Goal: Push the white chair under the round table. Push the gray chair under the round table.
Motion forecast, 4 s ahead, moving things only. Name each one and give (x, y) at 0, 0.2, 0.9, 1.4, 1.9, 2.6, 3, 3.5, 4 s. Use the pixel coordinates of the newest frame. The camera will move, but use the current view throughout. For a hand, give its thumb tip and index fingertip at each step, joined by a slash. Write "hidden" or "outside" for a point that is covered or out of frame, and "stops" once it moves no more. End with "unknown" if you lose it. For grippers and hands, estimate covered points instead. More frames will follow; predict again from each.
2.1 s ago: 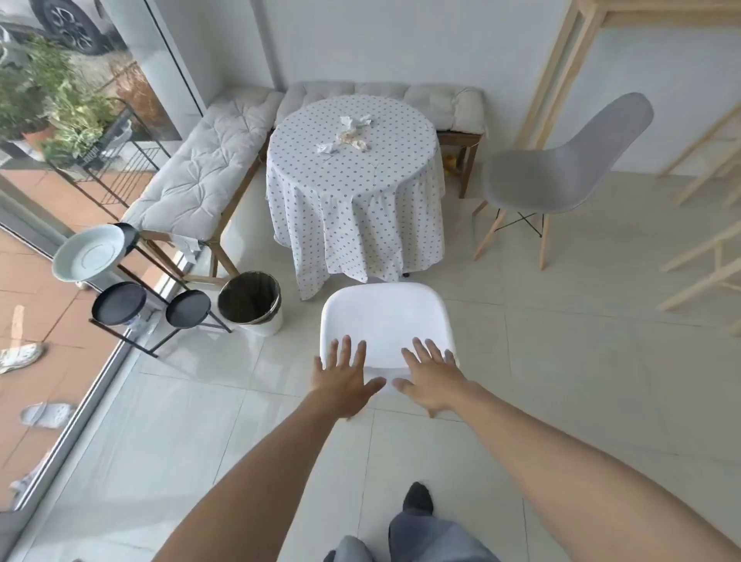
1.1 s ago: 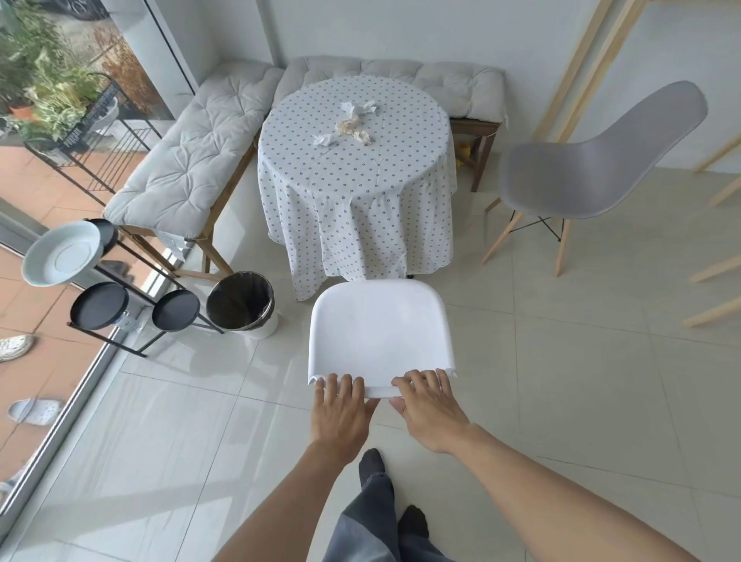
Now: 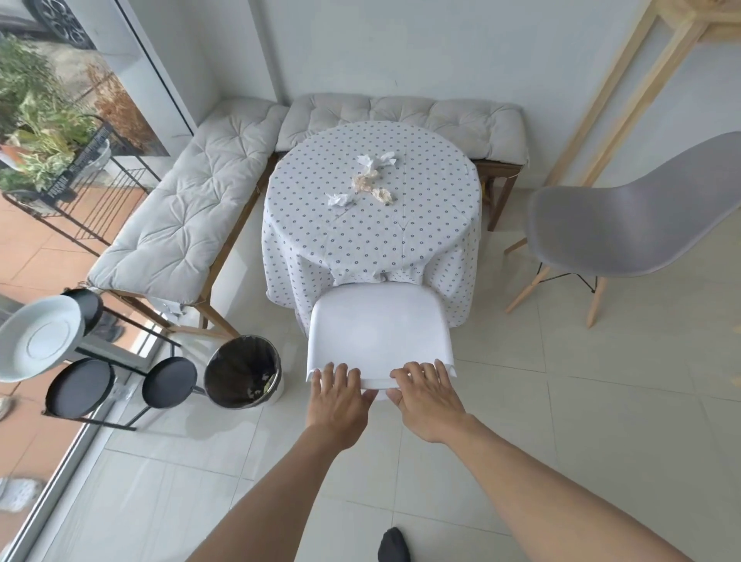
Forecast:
white chair: (380, 337) (376, 321) (378, 297) (399, 308) stops
left hand: (370, 388)/(352, 377) (365, 362)/(348, 352) (367, 310)/(352, 300) (421, 283)/(416, 260) (610, 233)/(576, 208) (656, 157)/(618, 145) (649, 168)/(609, 162) (672, 198)/(630, 201) (669, 213)/(631, 221)
right hand: (393, 388)/(396, 376) (386, 361)/(390, 351) (389, 309)/(392, 303) (490, 272)/(498, 258) (681, 218)/(677, 202) (717, 151)/(707, 144) (707, 144)/(687, 135) (696, 166)/(671, 159) (691, 172)/(663, 167)

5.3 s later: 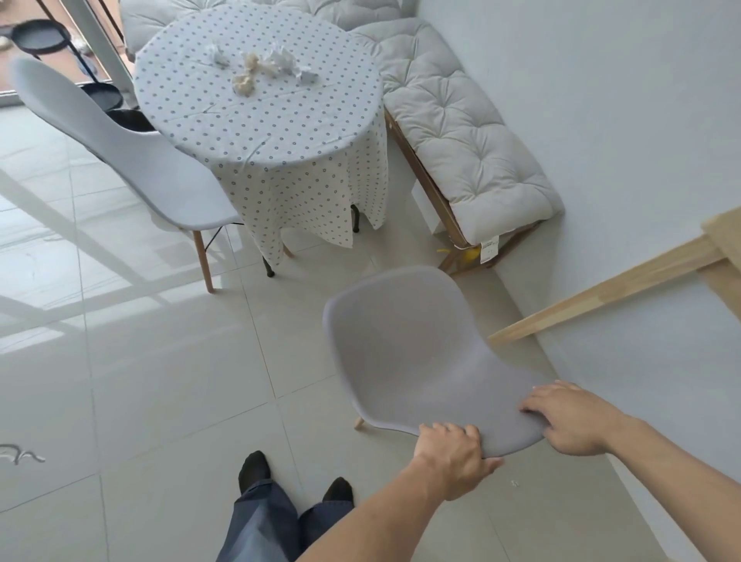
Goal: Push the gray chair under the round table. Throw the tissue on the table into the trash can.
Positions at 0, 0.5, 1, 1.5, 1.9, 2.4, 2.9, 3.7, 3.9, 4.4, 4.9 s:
gray chair: (428, 365) (403, 332) (368, 280) (351, 244) (351, 239) (370, 247) stops
white crumpled tissues: (288, 66) (288, 66) (288, 66) (288, 66) (288, 66) (288, 66) (288, 66) (288, 66) (288, 66) (277, 67) (269, 66)
left hand: (496, 456)/(458, 440) (451, 399)/(414, 393) (386, 311)/(358, 313) (361, 249)/(341, 255) (356, 236)/(328, 235) (273, 169)/(258, 159) (188, 100)/(178, 83) (235, 80)/(240, 47) (240, 80)/(252, 50) (229, 67)/(233, 68) (213, 58)/(223, 63)
right hand: (552, 428)/(522, 413) (505, 378)/(481, 363) (449, 304)/(434, 305) (423, 245)/(407, 244) (420, 226)/(400, 224) (344, 168)/(346, 159) (267, 107)/(278, 102) (258, 64)/(276, 47) (257, 62)/(274, 47) (280, 62)/(274, 62) (263, 61)/(268, 61)

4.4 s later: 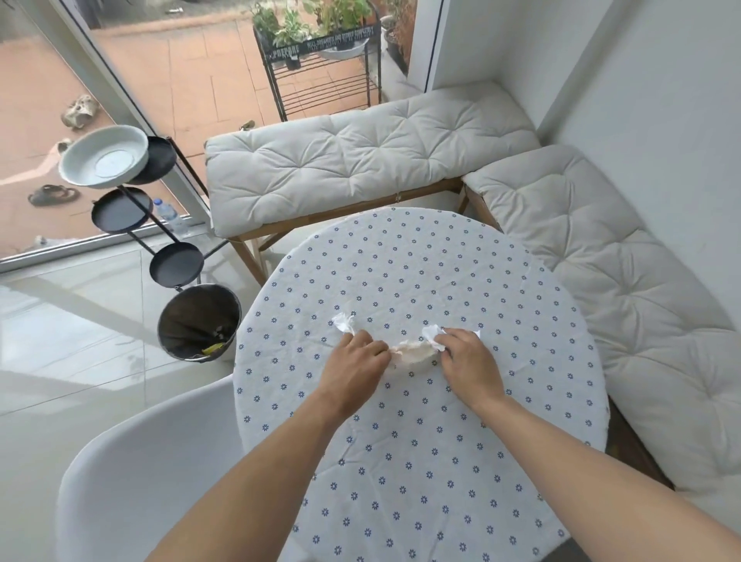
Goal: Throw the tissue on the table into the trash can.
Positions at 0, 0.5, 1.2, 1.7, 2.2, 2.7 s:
beige and white crumpled tissues: (394, 350) (383, 342) (134, 336) (30, 319) (155, 307) (155, 302)
white crumpled tissues: (435, 336) (429, 346) (245, 369) (113, 323) (177, 310) (167, 304)
left hand: (374, 367)/(379, 367) (348, 347)/(361, 345) (84, 349)/(96, 353) outside (149, 314)/(150, 315) (150, 304)/(159, 292)
right hand: (450, 351)/(437, 341) (429, 361)/(431, 348) (226, 395)/(231, 375) (114, 338)/(101, 341) (177, 320)/(178, 318) (170, 318)/(192, 307)

